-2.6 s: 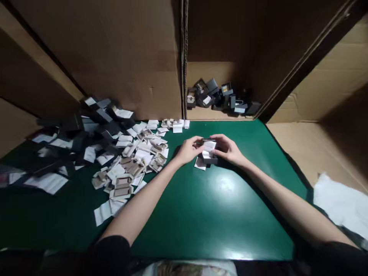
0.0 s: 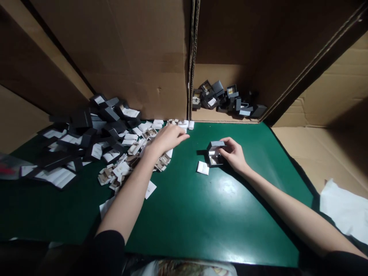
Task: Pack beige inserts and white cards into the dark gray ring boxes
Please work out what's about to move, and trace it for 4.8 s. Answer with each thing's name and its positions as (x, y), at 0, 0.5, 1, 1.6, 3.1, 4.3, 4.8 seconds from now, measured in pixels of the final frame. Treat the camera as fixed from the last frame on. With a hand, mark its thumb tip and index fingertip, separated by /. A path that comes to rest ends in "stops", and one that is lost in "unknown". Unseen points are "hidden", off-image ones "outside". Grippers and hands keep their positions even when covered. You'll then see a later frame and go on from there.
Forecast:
dark gray ring box: (216, 154) (216, 155) (216, 155) (216, 155) (219, 148) (219, 145) (219, 145)
beige and white insert: hidden (167, 144) (171, 140) (188, 142) (198, 141) (217, 148) (210, 157)
left hand: (189, 136)/(182, 144) (162, 151)/(173, 145) (172, 144)/(175, 142) (177, 137)/(182, 136) (202, 143)/(198, 140) (209, 146)/(209, 132) (210, 148)/(210, 136)
right hand: (218, 149)/(220, 145) (218, 151)/(218, 146) (218, 150)/(218, 146) (218, 150)/(218, 146) (221, 144)/(223, 138) (219, 155)/(222, 147) (215, 164)/(214, 157)

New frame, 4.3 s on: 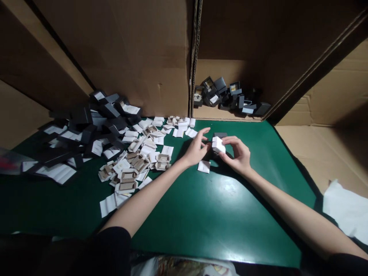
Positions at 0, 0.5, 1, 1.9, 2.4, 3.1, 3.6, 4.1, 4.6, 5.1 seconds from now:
dark gray ring box: (220, 143) (220, 143) (216, 146) (215, 146) (215, 144) (214, 148) (214, 147) (214, 147) (214, 148) (218, 141)
beige and white insert: (218, 146) (211, 155) (214, 163) (215, 152) (208, 150) (211, 149) (213, 147) (212, 149) (212, 151) (216, 146)
left hand: (210, 144)/(210, 130) (211, 146)/(212, 134) (209, 145)/(211, 139) (208, 145)/(211, 140) (213, 150)/(213, 142) (213, 151)/(213, 148) (212, 150)/(212, 151) (211, 151)/(212, 153) (211, 152)/(212, 151) (219, 155)/(220, 153)
right hand: (220, 153)/(224, 145) (216, 162)/(215, 155) (221, 167)/(215, 159) (218, 157)/(214, 151) (219, 154)/(214, 153) (219, 151)/(217, 152) (218, 152)/(217, 154) (219, 150)/(219, 154) (219, 150)/(218, 153) (224, 145)/(223, 144)

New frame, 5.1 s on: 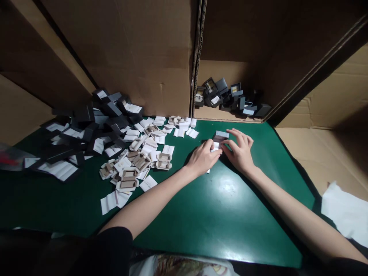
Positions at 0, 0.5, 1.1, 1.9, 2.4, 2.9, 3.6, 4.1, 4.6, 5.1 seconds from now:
dark gray ring box: (219, 141) (219, 142) (219, 142) (220, 144) (220, 142) (218, 141) (218, 141) (213, 148) (144, 104) (51, 107)
beige and white insert: (216, 146) (215, 147) (216, 147) (218, 149) (220, 148) (218, 145) (217, 146) (211, 152) (136, 109) hidden
left hand: (219, 155)/(220, 154) (217, 150)/(216, 144) (216, 150)/(214, 144) (217, 151)/(214, 147) (218, 152)/(220, 151) (216, 153)/(219, 150) (213, 157)/(220, 155) (207, 149)/(204, 130) (143, 104)/(140, 100) (70, 107)/(23, 93)
right hand: (224, 145)/(223, 145) (220, 148)/(220, 145) (220, 146)/(220, 144) (222, 145)/(222, 145) (227, 146)/(223, 144) (228, 150)/(218, 149) (230, 152)/(220, 152) (224, 162)/(212, 159) (226, 160)/(217, 159) (224, 160)/(215, 161)

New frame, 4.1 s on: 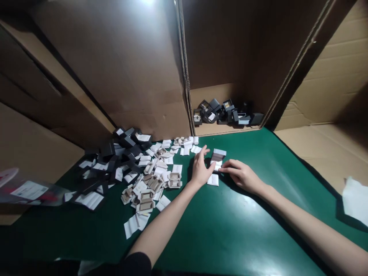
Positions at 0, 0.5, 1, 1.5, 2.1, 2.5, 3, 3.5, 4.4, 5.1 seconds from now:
dark gray ring box: (217, 160) (155, 135) (90, 149) (86, 164) stops
beige and white insert: (217, 165) (149, 139) hidden hidden hidden hidden hidden hidden hidden hidden
dark gray ring box: hidden hidden hidden hidden hidden hidden (242, 152) (239, 160) (223, 160) (227, 156)
dark gray ring box: hidden hidden hidden hidden hidden hidden (235, 137) (245, 144) stops
left hand: (213, 162)/(207, 146) (154, 135)/(151, 132) (102, 147)/(74, 143) unknown
right hand: (231, 172)/(219, 171) (232, 170)/(224, 170) (231, 171)/(223, 173) (231, 164)/(224, 163) (217, 106)/(224, 98) (221, 118)/(226, 108) (246, 147)/(245, 138) (248, 159)/(246, 160) (231, 177)/(224, 176) (226, 177)/(221, 164)

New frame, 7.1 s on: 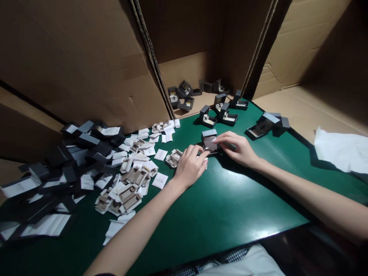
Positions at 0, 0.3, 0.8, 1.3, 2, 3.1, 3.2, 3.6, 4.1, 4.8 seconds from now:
white printed card: (198, 165) (198, 165) (198, 165) (198, 165) (198, 165) (198, 165) (198, 165) (196, 163) (195, 163) (192, 159)
dark gray ring box: (210, 142) (209, 142) (207, 142) (207, 144) (205, 144) (209, 139) (209, 139) (205, 142) (203, 143) (201, 143)
white folded insert: (210, 144) (210, 146) (209, 145) (207, 148) (205, 149) (206, 140) (206, 141) (204, 146) stops
left hand: (206, 160)/(210, 153) (206, 160)/(210, 154) (206, 160)/(211, 156) (204, 161)/(207, 159) (200, 161)/(204, 157) (200, 169)/(202, 162) (205, 170)/(201, 163) (196, 165)/(203, 158) (196, 163)/(195, 160) (194, 161)/(196, 151)
right hand: (222, 144)/(214, 144) (221, 146)/(212, 145) (220, 149)/(209, 145) (220, 151)/(210, 152) (216, 154)/(209, 154) (214, 151)/(208, 146) (215, 150)/(207, 147) (216, 154)/(207, 152) (219, 152)/(211, 152) (223, 148)/(216, 149)

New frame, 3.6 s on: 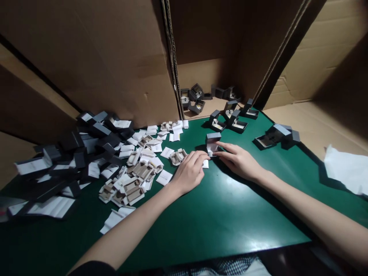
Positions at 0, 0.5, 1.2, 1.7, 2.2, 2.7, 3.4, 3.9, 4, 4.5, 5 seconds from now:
white printed card: (205, 163) (204, 163) (201, 159) (211, 156) (223, 145) (220, 152) (211, 157) stops
dark gray ring box: (213, 145) (213, 145) (212, 145) (212, 145) (211, 142) (205, 149) (210, 161) (214, 164) stops
white folded insert: (212, 149) (212, 149) (212, 148) (212, 148) (211, 145) (206, 153) (210, 161) (214, 167) stops
left hand: (202, 166)/(210, 161) (202, 164)/(201, 161) (200, 162)/(203, 153) (209, 165)/(205, 148) (209, 170)/(217, 159) (201, 167)/(213, 161) (212, 179)/(224, 172) (214, 180)/(224, 176) stops
right hand: (222, 158)/(214, 155) (226, 156)/(219, 155) (231, 153)/(225, 153) (219, 156)/(217, 153) (227, 145)/(224, 144) (223, 151)/(219, 151) (219, 157)/(217, 154) (217, 156)/(216, 148) (217, 156)/(218, 150) (221, 155)/(221, 153) (221, 155)/(222, 154)

